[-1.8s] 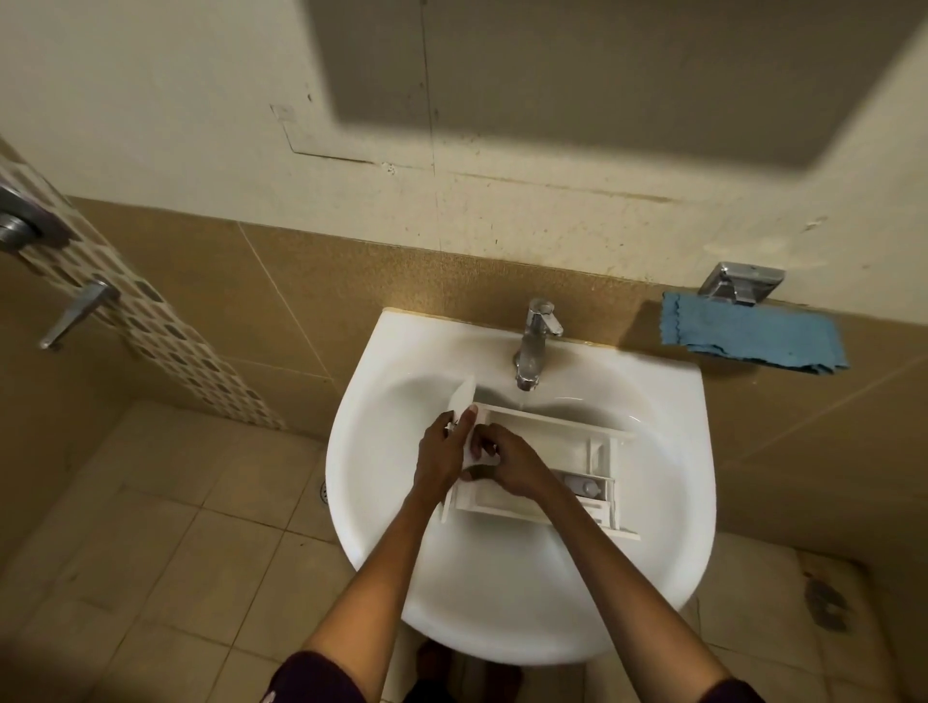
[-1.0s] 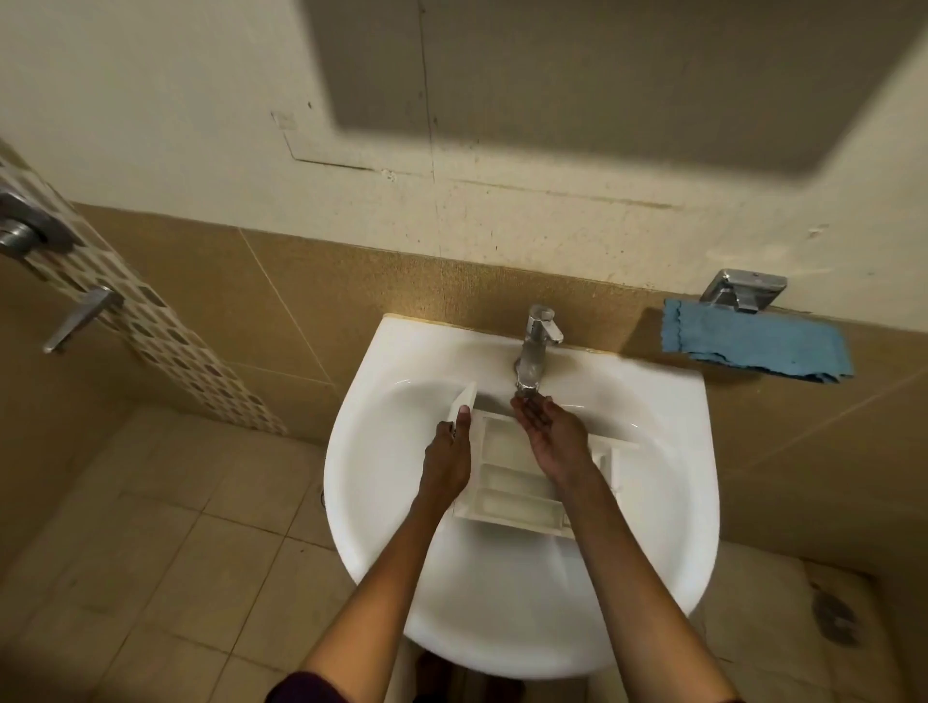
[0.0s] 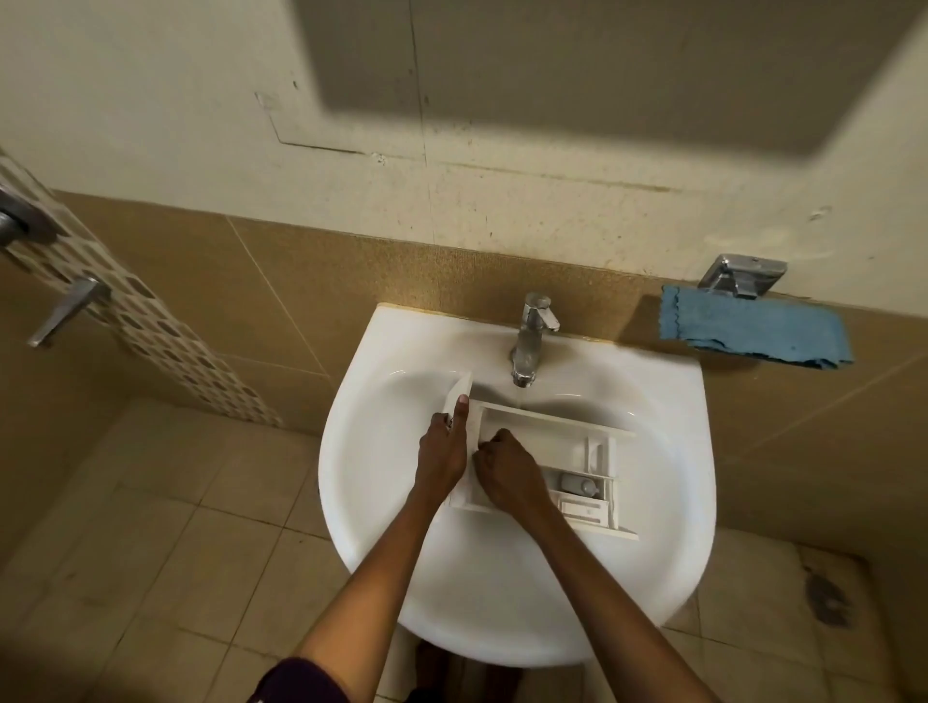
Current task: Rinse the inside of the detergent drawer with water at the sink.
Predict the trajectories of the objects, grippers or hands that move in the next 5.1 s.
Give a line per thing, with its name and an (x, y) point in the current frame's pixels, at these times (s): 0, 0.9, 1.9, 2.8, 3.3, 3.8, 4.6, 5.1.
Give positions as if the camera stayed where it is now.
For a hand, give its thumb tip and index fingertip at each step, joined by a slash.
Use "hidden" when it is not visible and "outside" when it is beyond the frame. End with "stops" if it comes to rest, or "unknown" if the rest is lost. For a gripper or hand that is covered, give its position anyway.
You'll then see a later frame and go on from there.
right hand: (483, 445)/(484, 461) (520, 399)/(511, 389) (487, 427)/(510, 436) (486, 427)/(508, 434) (511, 432)/(524, 438) (515, 395)/(503, 384) (488, 393)/(491, 399) (481, 395)/(484, 397)

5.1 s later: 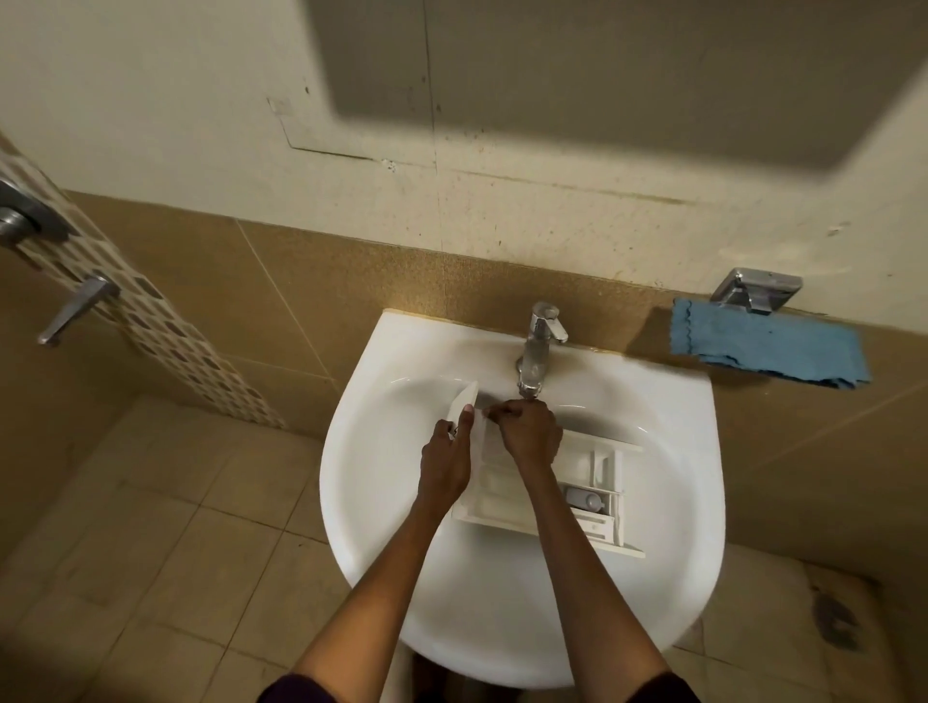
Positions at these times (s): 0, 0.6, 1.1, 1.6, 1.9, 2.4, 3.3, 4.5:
left hand: (465, 406)/(462, 426) (466, 405)/(461, 424) (466, 406)/(461, 424) (450, 407)/(459, 418) (447, 413)/(460, 421) (447, 414)/(466, 431) (450, 414)/(464, 426) (446, 421)/(461, 433)
right hand: (485, 404)/(488, 405) (477, 410)/(487, 411) (518, 405)/(515, 394) (488, 443)/(468, 452) (454, 482)/(485, 398) (458, 474)/(482, 406) (521, 406)/(504, 394) (461, 503)/(490, 462)

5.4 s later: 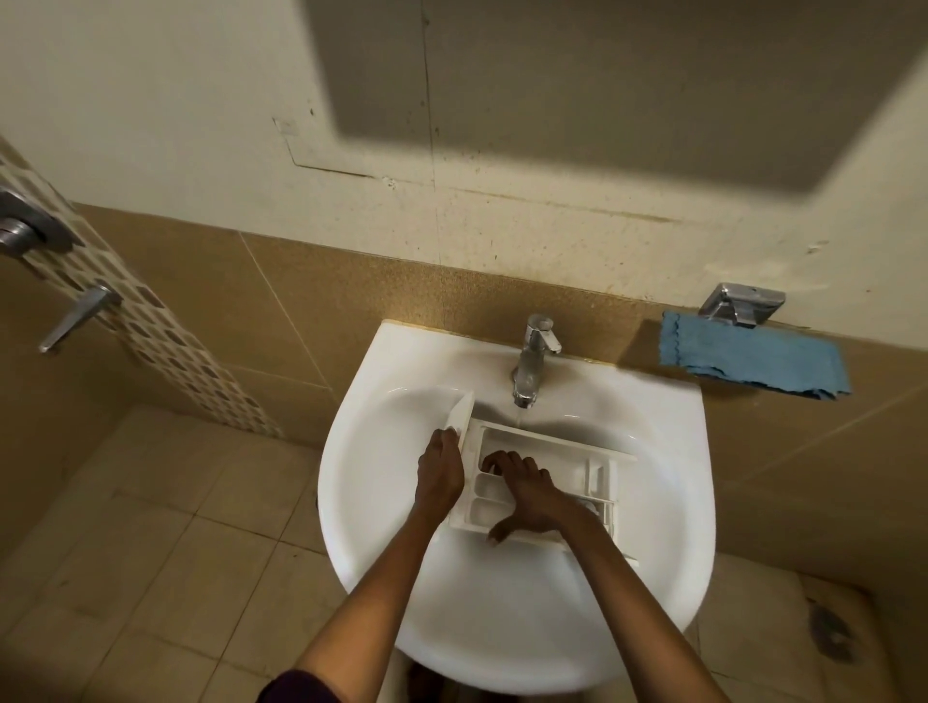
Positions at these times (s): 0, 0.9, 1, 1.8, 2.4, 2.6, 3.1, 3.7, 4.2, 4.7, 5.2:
right hand: (484, 541)/(482, 466) (525, 417)/(513, 406) (531, 421)/(519, 410) (556, 534)/(575, 509) (572, 535)/(580, 510) (575, 534)/(579, 510) (565, 537)/(579, 510) (552, 532)/(571, 514) (558, 528)/(568, 493) (529, 415)/(509, 408) (487, 451)/(479, 441)

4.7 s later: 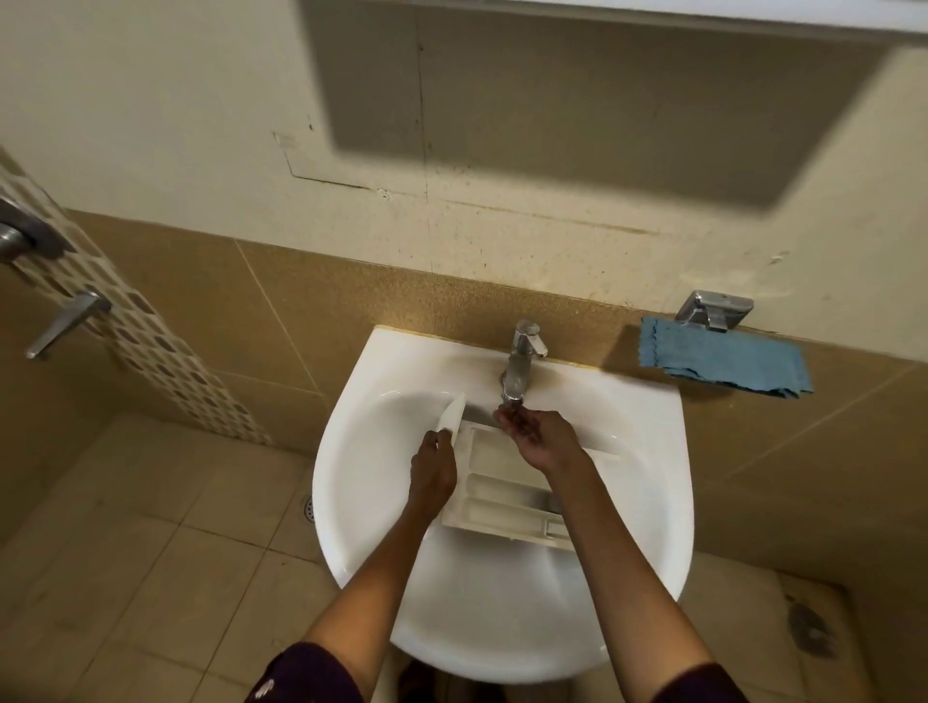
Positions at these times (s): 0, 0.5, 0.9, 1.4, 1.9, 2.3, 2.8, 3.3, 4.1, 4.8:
white plastic detergent drawer: (525, 486) (524, 483) (526, 484) (524, 485) (524, 486) (519, 483) (512, 476) stops
left hand: (441, 430)/(453, 447) (435, 435)/(449, 451) (434, 436)/(451, 455) (435, 435)/(451, 448) (436, 433)/(451, 446) (437, 430)/(448, 437) (430, 430)/(442, 432) (432, 425)/(444, 428) (429, 425)/(447, 430) (421, 423)/(439, 426)
right hand: (518, 416)/(498, 410) (477, 451)/(470, 441) (466, 499)/(477, 499) (535, 552)/(543, 543) (540, 447)/(524, 444) (508, 421)/(496, 408) (553, 487)/(548, 497) (524, 476)/(524, 484) (514, 399)/(505, 384) (534, 400)/(545, 390)

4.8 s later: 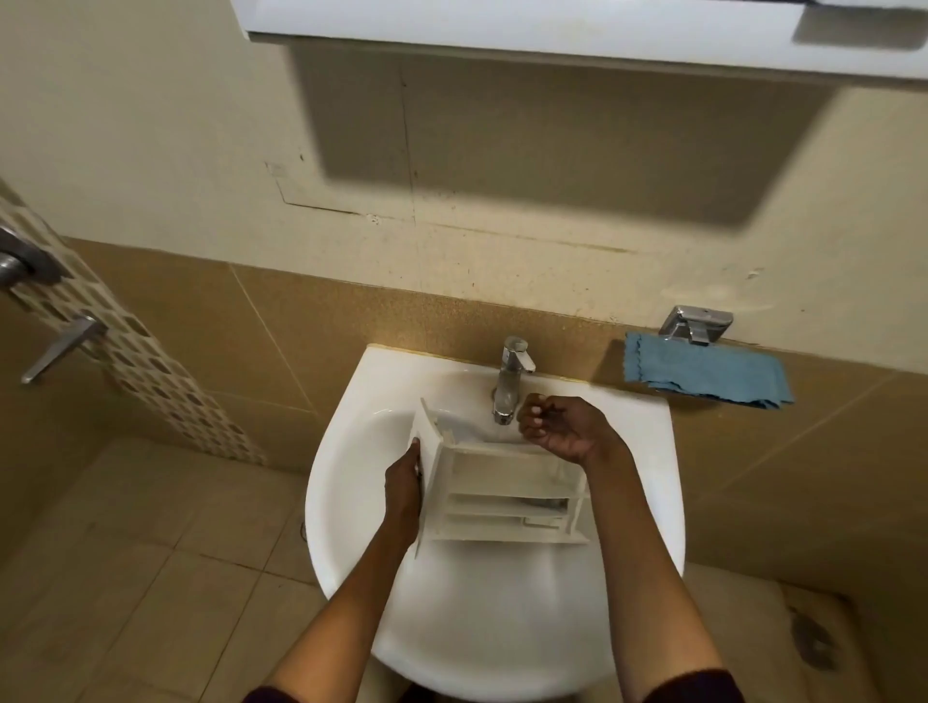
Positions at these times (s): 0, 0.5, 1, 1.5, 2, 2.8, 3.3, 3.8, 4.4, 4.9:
left hand: (414, 441)/(432, 443) (409, 469)/(430, 477) (423, 420)/(443, 440) (433, 424)/(445, 440) (428, 435)/(428, 447) (432, 445)/(425, 450) stops
right hand: (523, 416)/(534, 405) (473, 450)/(470, 447) (468, 456)/(473, 453) (521, 424)/(510, 418) (499, 428)/(499, 414) (572, 454)/(565, 466) (601, 469)/(599, 465) (585, 462)/(583, 460) (587, 473)/(564, 466) (524, 432)/(508, 423)

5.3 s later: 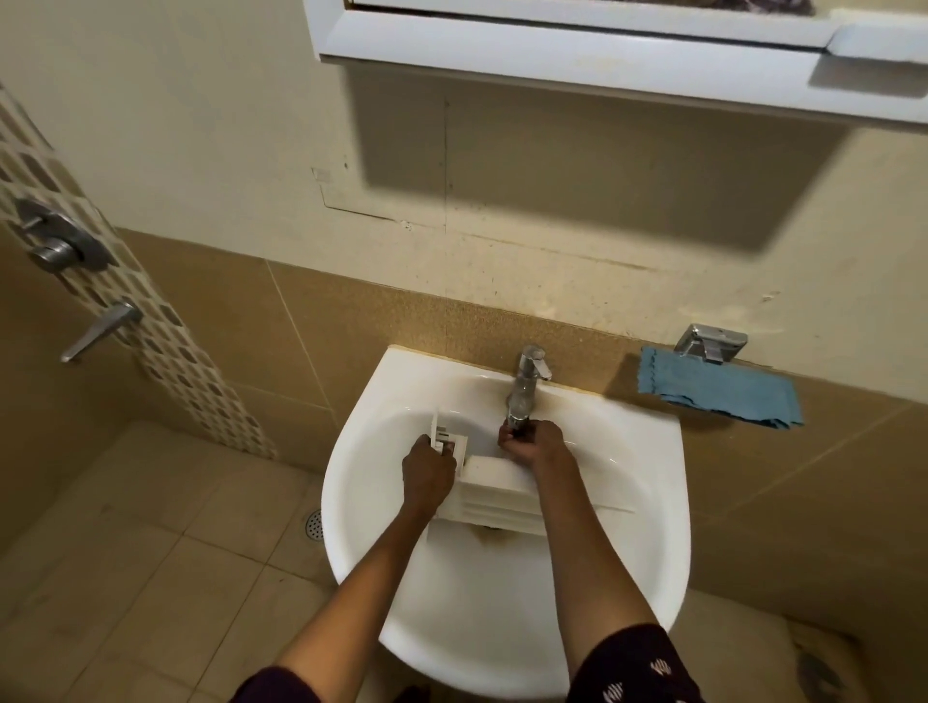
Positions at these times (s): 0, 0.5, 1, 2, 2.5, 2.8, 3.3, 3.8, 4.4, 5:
white plastic detergent drawer: (519, 493) (519, 495) (520, 493) (521, 493) (518, 491) (519, 491) (533, 488) (533, 490) (516, 522) (503, 532)
left hand: (445, 444)/(439, 445) (445, 443)/(440, 445) (423, 418)/(452, 434) (435, 424)/(453, 441) (434, 423)/(450, 437) (435, 424)/(450, 436) (440, 448)/(456, 450) (442, 452)/(454, 448) (443, 437)/(422, 451) (418, 460)/(423, 476)

